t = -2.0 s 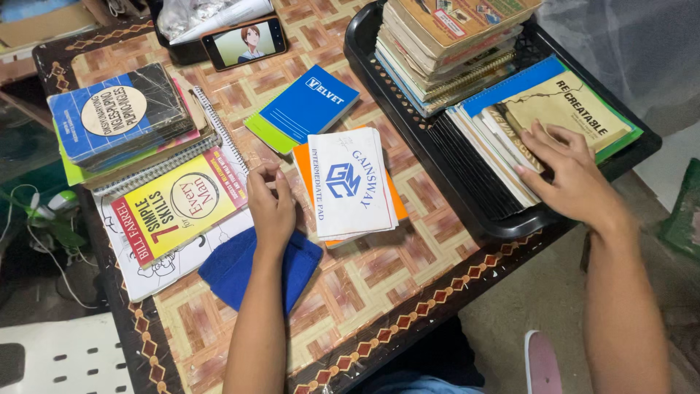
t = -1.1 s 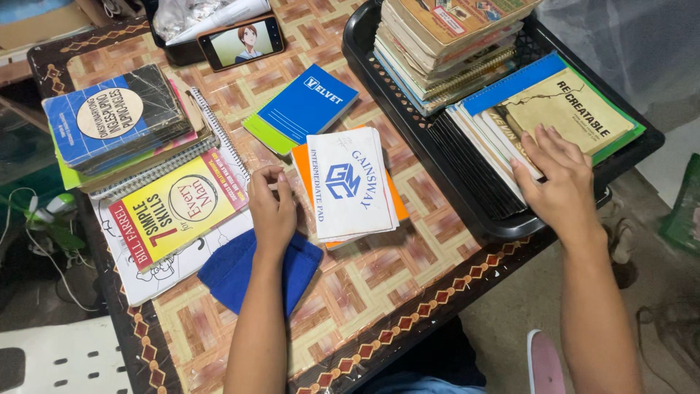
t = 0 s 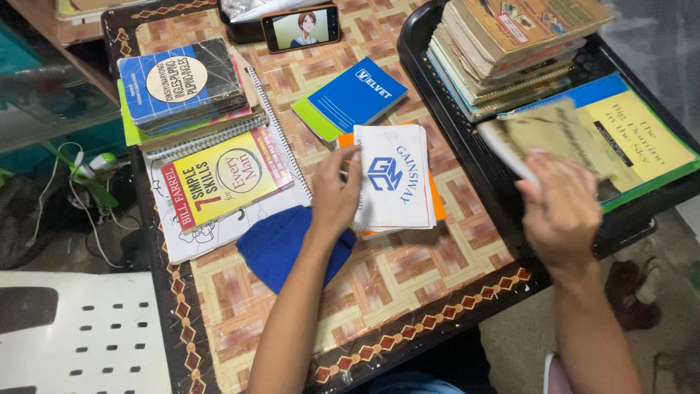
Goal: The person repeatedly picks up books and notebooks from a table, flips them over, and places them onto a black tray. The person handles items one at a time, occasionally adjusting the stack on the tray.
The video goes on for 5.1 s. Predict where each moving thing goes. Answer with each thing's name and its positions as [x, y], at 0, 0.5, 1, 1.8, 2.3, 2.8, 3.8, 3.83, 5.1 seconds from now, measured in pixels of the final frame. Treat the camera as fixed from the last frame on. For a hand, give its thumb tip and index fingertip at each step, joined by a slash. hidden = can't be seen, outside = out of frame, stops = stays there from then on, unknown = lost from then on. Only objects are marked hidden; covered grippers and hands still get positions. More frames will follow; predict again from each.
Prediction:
beige Recreatable book: [552, 148] [389, 162] [390, 167] [382, 171] [387, 174] [402, 172] [428, 181] [428, 182] [420, 178]
white Gainsway pad: [394, 177] [394, 177] [394, 177] [417, 142] [422, 145] [395, 109] [432, 158] [432, 159] [424, 153]
orange notebook: [436, 199] [436, 199] [436, 199] [338, 148] [342, 146] [360, 143] [417, 162] [417, 162] [413, 150]
left hand: [358, 159]/[358, 151] [364, 164]/[361, 159] [356, 161]/[329, 172] [365, 165]/[362, 171] [373, 172]/[372, 170] [392, 173]/[365, 159] [404, 196]/[377, 146] [406, 196]/[377, 147] [406, 191]/[367, 147]
right hand: [524, 172]/[525, 157] [425, 208]/[411, 200] [429, 192]/[429, 168] [413, 174]/[425, 176] [416, 179]/[428, 182] [428, 173]/[429, 166] [430, 192]/[436, 158] [429, 191]/[436, 158] [485, 179]/[488, 138]

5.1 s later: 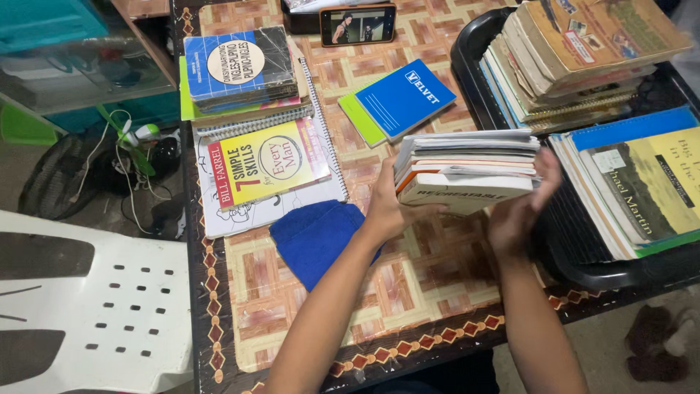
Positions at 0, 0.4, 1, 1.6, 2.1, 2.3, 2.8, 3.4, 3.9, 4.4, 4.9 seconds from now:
beige Recreatable book: [462, 196] [438, 202] [396, 210] [434, 201] [452, 194] [451, 191] [456, 191] [458, 194] [472, 185] [444, 198] [443, 195]
white Gainsway pad: [470, 172] [462, 170] [466, 169] [470, 167] [474, 166] [474, 165] [476, 163] [476, 165] [478, 123] hidden hidden
orange notebook: [459, 167] [431, 172] [410, 171] [458, 161] [466, 160] [465, 158] [468, 156] [468, 159] [427, 153] [398, 170] [397, 170]
purple patterned notebook: [470, 137] [469, 140] [465, 137] [469, 132] [474, 135] [473, 134] [475, 132] [475, 133] [475, 110] [442, 259] [447, 258]
left hand: [445, 208]/[412, 158] [443, 210]/[410, 158] [438, 207]/[408, 158] [441, 207]/[409, 156] [442, 208]/[410, 156] [441, 208]/[411, 155] [442, 205]/[411, 152] [436, 207]/[411, 157] [450, 193]/[414, 164] [420, 188]/[410, 213] [423, 184]/[417, 196]
right hand: [531, 207]/[539, 165] [486, 185]/[488, 175] [431, 206]/[434, 169] [468, 207]/[542, 151] [459, 201]/[483, 162] [460, 200]/[488, 162] [460, 199]/[482, 162] [462, 198]/[483, 160] [481, 186]/[479, 167] [467, 197]/[455, 188] [477, 196]/[465, 182]

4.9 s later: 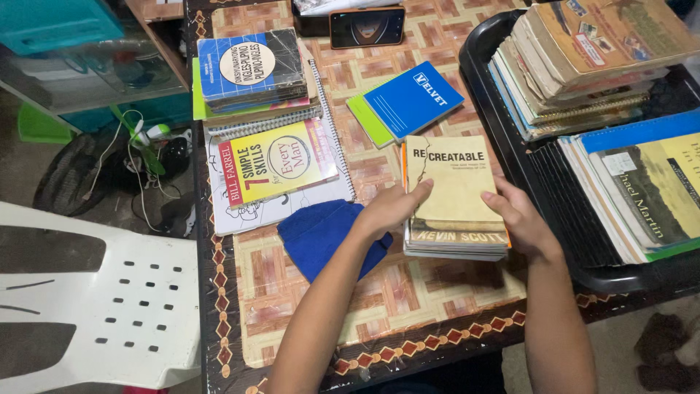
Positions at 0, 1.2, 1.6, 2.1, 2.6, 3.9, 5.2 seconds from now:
yellow 7 Simple Skills book: [277, 161] [277, 161] [277, 161] [277, 161] [274, 161] [467, 185] [444, 189]
left hand: [430, 181]/[424, 194] [428, 190]/[393, 182] [432, 197]/[402, 182] [431, 201]/[399, 183] [355, 161]/[324, 137] [442, 217]/[444, 208] [411, 170]/[395, 151]
right hand: [485, 193]/[472, 179] [472, 192]/[470, 174] [474, 191]/[467, 178] [496, 182]/[486, 188] [491, 178]/[485, 174] [496, 184]/[505, 154] [476, 189]/[479, 163]

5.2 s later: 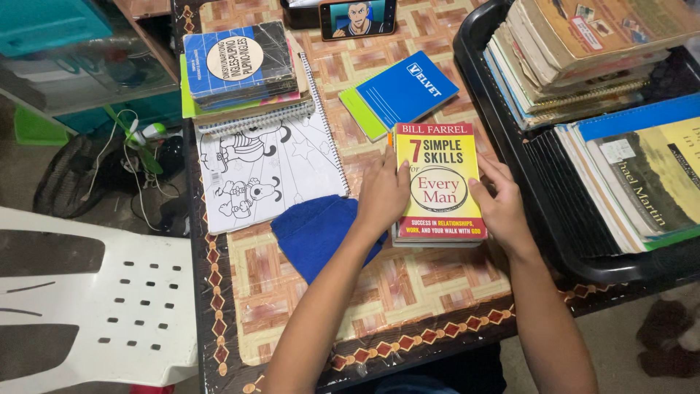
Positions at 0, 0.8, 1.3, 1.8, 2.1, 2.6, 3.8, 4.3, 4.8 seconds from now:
worn blue dictionary: [238, 59] [238, 59] [238, 59] [250, 67] [260, 95] [276, 128] [283, 189] stops
green and pink Bibliya book: [235, 107] [235, 107] [235, 107] [235, 107] [219, 71] [238, 101] [247, 133] [184, 63] [481, 148]
left hand: [404, 163]/[389, 145] [404, 162]/[383, 146] [311, 100]/[294, 72] [301, 107]/[290, 80] [276, 132]/[291, 101] [299, 153]/[305, 125] [228, 160]/[202, 158] [176, 119]/[141, 133] [429, 166]/[409, 142]
right hand: [471, 182]/[474, 154] [490, 170]/[483, 148] [482, 181]/[476, 155] [474, 182]/[468, 158] [470, 181]/[466, 159] [468, 180]/[463, 162] [477, 176]/[473, 157] [487, 176]/[490, 151] [531, 173]/[532, 151]

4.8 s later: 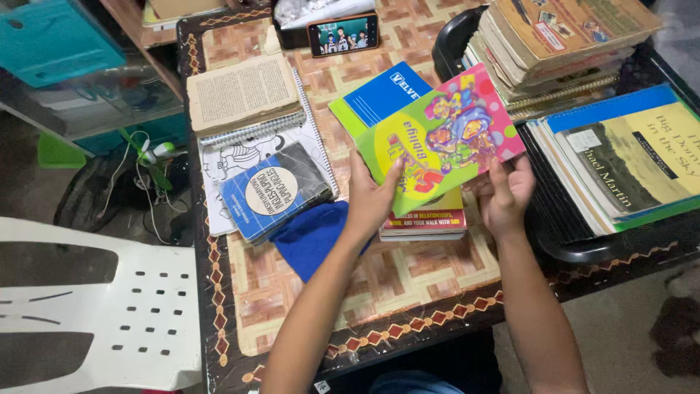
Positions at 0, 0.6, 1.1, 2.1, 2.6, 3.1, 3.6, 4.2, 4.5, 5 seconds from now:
yellow 7 Simple Skills book: [429, 212] [429, 212] [429, 212] [410, 176] [372, 177] [362, 162] [257, 143] [291, 136] [294, 137] [309, 133]
green and pink Bibliya book: [440, 139] [416, 149] [411, 163] [462, 137] [417, 156] [461, 133] [411, 172] [402, 177] stops
left hand: [399, 160]/[379, 139] [382, 170]/[366, 160] [377, 190]/[363, 205] [397, 181]/[373, 186] [381, 179]/[370, 178] [362, 170]/[349, 169] [258, 146]/[256, 138] [291, 143]/[293, 135] [296, 144]/[296, 137] [308, 142]/[309, 133]
right hand: [495, 163]/[497, 143] [459, 164]/[466, 131] [444, 183]/[453, 142] [489, 165]/[495, 138] [457, 165]/[462, 134] [496, 159]/[506, 132] [440, 174]/[452, 145] [423, 185]/[443, 155] [423, 183]/[439, 156] [421, 182]/[437, 157]

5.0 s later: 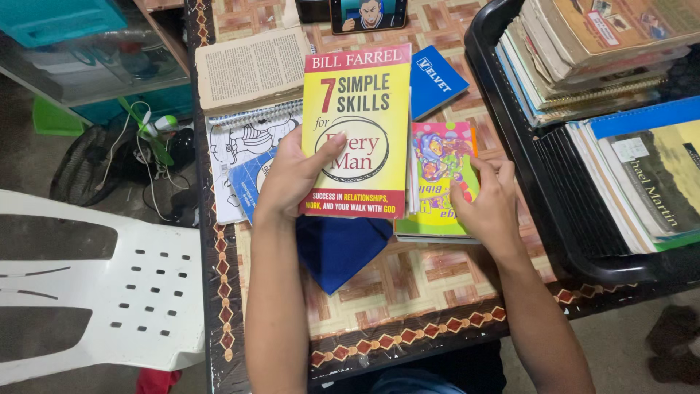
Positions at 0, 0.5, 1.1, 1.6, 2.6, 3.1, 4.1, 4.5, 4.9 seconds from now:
white Gainsway pad: [413, 181] [383, 178] [351, 171] [326, 165] stops
orange notebook: [399, 154] [399, 154] [399, 154] [428, 184] [413, 171] [351, 108] [366, 123] [397, 140] [448, 177]
yellow 7 Simple Skills book: [354, 132] [326, 135] [273, 162] stops
green and pink Bibliya book: [440, 178] [435, 178] [500, 159] [499, 160] [497, 145] [506, 139] [441, 193] [444, 223] [397, 146]
left hand: [344, 138]/[342, 126] [318, 142]/[312, 130] [387, 159]/[357, 134] [415, 191]/[388, 190] [407, 175]/[382, 168] [331, 122]/[322, 118] [352, 126]/[339, 113] [381, 140]/[372, 122] [437, 180]/[414, 165]
right hand: [455, 184]/[474, 158] [456, 185]/[478, 158] [525, 161]/[536, 146] [533, 167]/[527, 148] [524, 165]/[514, 139] [530, 156]/[527, 133] [460, 185]/[469, 162] [460, 184]/[471, 166] [498, 175]/[481, 162]

